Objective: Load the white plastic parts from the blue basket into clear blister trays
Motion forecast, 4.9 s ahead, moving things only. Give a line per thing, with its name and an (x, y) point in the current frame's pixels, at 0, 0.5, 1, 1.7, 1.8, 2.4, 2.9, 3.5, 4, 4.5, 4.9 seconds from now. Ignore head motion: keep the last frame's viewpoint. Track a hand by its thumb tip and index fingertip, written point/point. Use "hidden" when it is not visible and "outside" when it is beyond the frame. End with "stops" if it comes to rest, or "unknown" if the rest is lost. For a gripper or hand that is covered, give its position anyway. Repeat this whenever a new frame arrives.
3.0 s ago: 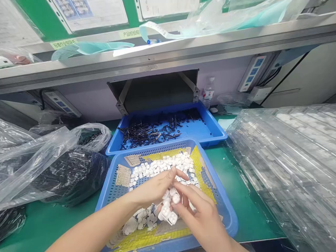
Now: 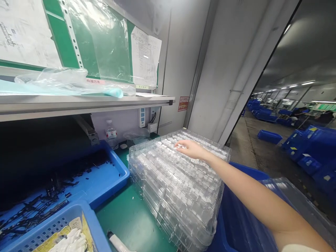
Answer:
handful of white plastic parts: (180, 146) (158, 149) hidden hidden hidden hidden hidden hidden hidden hidden hidden
right hand: (176, 148)/(173, 148) (157, 153)/(156, 152) outside outside outside outside outside outside outside outside outside

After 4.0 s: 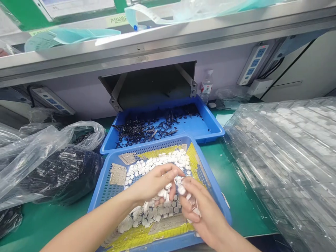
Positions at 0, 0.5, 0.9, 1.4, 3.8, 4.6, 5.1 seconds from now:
handful of white plastic parts: (177, 192) (172, 197) (169, 197) (185, 191) outside hidden hidden
left hand: (179, 170)/(182, 178) (182, 171)/(180, 186) (180, 169)/(183, 185) (177, 167)/(184, 183) unknown
right hand: (182, 182)/(184, 188) (173, 198)/(173, 185) (177, 190)/(170, 191) (202, 179)/(199, 178) outside unknown

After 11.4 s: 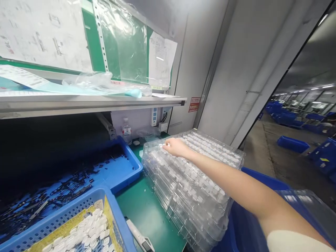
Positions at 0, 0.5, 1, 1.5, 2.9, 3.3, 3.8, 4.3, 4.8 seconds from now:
handful of white plastic parts: (167, 145) (158, 149) hidden hidden hidden hidden hidden hidden hidden
right hand: (163, 144)/(167, 150) (163, 158)/(158, 151) outside/(149, 218) (107, 233)/(81, 250) outside outside outside outside outside

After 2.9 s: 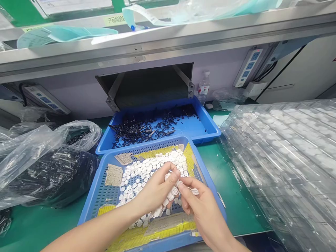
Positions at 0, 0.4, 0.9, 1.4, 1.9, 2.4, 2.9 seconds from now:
handful of white plastic parts: (174, 190) (174, 191) (178, 190) (175, 194) (174, 190) (182, 187) (175, 187)
left hand: (180, 170)/(176, 179) (176, 165)/(178, 177) (173, 161)/(180, 175) (175, 166)/(178, 175) (175, 163)/(179, 178) (174, 164)/(179, 173) (179, 178)/(178, 173)
right hand: (180, 183)/(175, 183) (179, 184)/(175, 181) (197, 182)/(197, 182) (168, 190)/(170, 192) (179, 182)/(183, 188) (194, 169)/(189, 182) (176, 196)/(171, 187)

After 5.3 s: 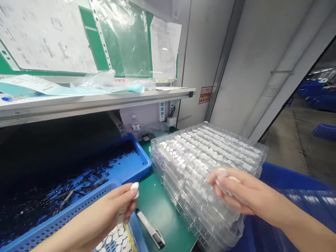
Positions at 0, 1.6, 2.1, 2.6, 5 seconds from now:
clear blister tray: (304, 213) (333, 241) (323, 225) (321, 210) (215, 155)
right hand: (219, 179)/(212, 191) outside outside outside (324, 173)/(309, 160)

